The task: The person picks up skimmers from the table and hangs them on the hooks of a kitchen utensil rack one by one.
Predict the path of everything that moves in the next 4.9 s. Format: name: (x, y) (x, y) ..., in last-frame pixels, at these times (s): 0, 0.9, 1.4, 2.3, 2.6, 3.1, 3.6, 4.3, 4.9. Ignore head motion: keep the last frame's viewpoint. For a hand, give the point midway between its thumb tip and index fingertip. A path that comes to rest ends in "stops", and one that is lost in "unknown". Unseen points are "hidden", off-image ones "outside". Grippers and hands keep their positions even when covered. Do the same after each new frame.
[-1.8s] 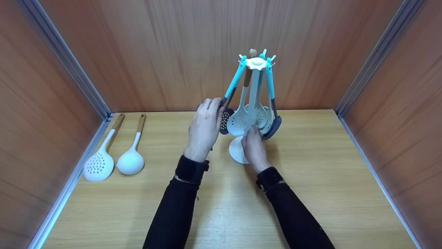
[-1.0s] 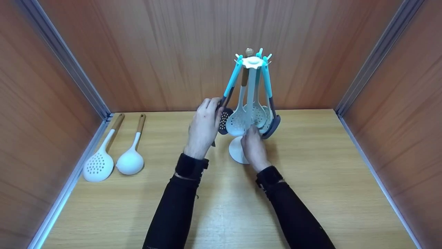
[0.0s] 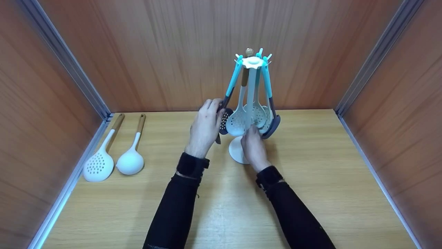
left hand: (220, 106) (220, 108) (217, 108) (195, 109) (188, 110) (176, 112) (168, 117) (157, 123) (150, 130)

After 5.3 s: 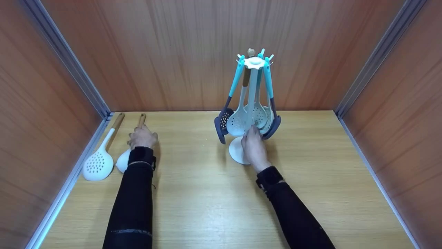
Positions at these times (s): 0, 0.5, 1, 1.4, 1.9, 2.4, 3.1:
white ladle with wooden handle: (134, 145) (134, 145) (135, 144) (136, 144) (139, 144) (144, 143) (149, 138)

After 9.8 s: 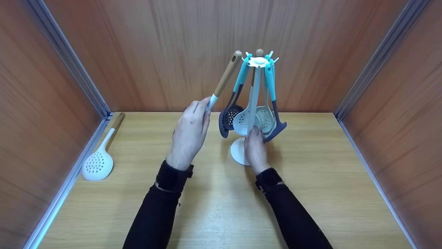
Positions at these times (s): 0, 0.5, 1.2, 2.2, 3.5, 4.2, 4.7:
white ladle with wooden handle: (210, 104) (215, 106) (218, 107) (221, 108) (229, 107) (232, 107) (233, 107)
left hand: (207, 106) (211, 106) (214, 107) (216, 109) (223, 114) (225, 116) (226, 118)

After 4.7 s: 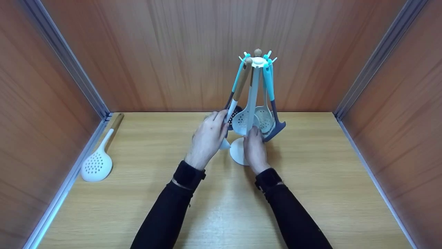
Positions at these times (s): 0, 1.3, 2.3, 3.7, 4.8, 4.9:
left hand: (225, 118) (223, 120) (217, 120) (198, 119) (167, 123) (165, 123)
right hand: (244, 133) (243, 134) (243, 139) (234, 154) (226, 167) (226, 168)

